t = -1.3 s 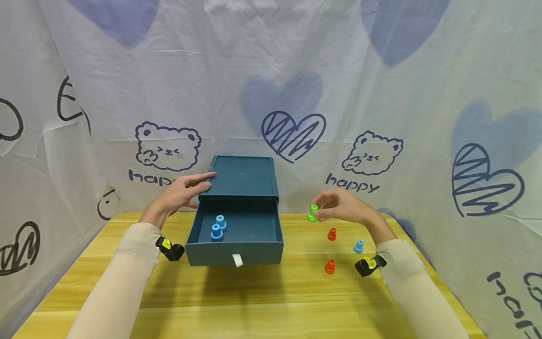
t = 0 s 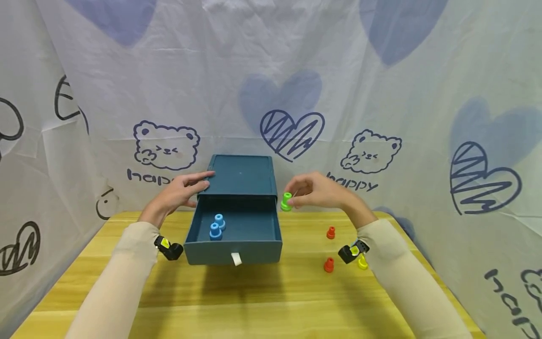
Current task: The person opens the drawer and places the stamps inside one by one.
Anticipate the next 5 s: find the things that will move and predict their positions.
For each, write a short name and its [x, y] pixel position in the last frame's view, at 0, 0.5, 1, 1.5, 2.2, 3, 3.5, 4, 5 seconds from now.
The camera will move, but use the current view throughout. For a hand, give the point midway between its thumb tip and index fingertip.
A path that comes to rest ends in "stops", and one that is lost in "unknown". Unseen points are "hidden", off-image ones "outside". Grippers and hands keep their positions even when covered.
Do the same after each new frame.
green stamp: [286, 202] [275, 202] [267, 204] [257, 210] [243, 213] [235, 217] [231, 219] [230, 227] [230, 227]
right hand: [284, 200] [275, 201] [267, 202] [257, 207] [243, 210] [235, 214] [231, 214] [232, 213] [269, 199]

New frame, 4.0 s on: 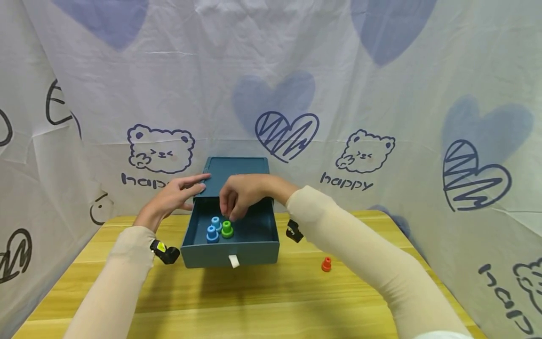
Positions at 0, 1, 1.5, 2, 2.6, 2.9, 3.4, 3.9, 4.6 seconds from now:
right hand: [229, 215] [265, 200] [290, 204] [311, 208] [322, 214] [321, 218] [320, 226] [319, 229] [317, 221]

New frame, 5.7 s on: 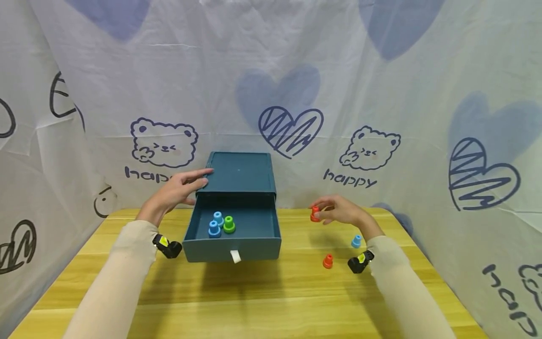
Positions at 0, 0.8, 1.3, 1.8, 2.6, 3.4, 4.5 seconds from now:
red stamp: [315, 214] [303, 207] [296, 206] [292, 201] [279, 196] [261, 203] [251, 226]
right hand: [308, 210] [298, 204] [291, 203] [288, 198] [276, 194] [258, 201] [252, 211]

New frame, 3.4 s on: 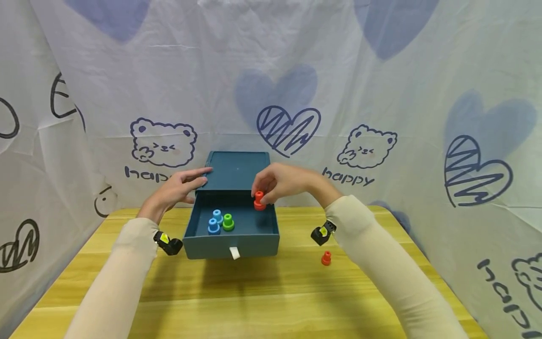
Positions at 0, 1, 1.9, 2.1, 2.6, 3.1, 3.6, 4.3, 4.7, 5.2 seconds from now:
red stamp: [259, 201] [249, 220] stops
right hand: [257, 199] [250, 209] [262, 211] [262, 217] [259, 224] [253, 236] [245, 256] [236, 255] [233, 248] [234, 243]

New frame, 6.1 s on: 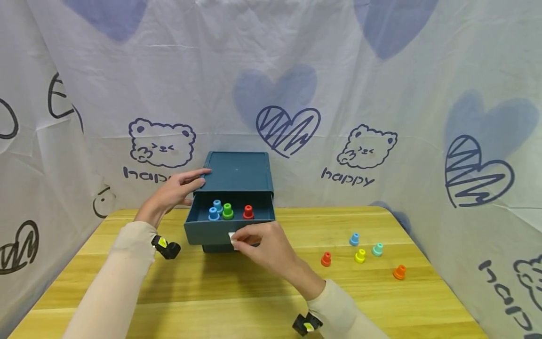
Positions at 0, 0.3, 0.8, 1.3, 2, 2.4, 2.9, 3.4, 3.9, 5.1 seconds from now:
teal drawer with white pull tab: [231, 225] [232, 221] [233, 213] [233, 206] stops
right hand: [232, 238] [233, 234] [233, 223] [234, 213] [235, 209] [236, 218] [235, 228] [234, 226] [234, 229] [234, 239]

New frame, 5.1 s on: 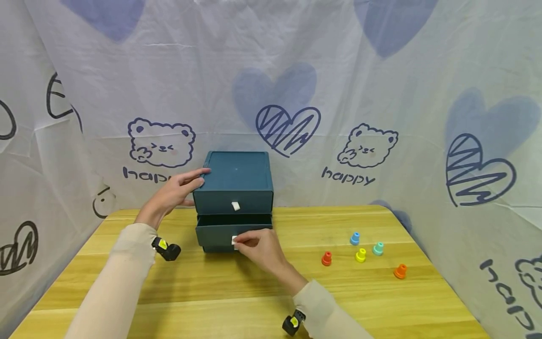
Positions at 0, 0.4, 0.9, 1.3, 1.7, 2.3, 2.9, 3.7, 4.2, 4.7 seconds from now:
teal drawer with white pull tab: [232, 233] [233, 235] [233, 237] [233, 240] [233, 243] [233, 247] [233, 252] stops
right hand: [234, 239] [234, 244] [234, 250] [233, 254] [234, 258] [233, 264] [234, 271] [233, 273] [234, 271] [258, 250]

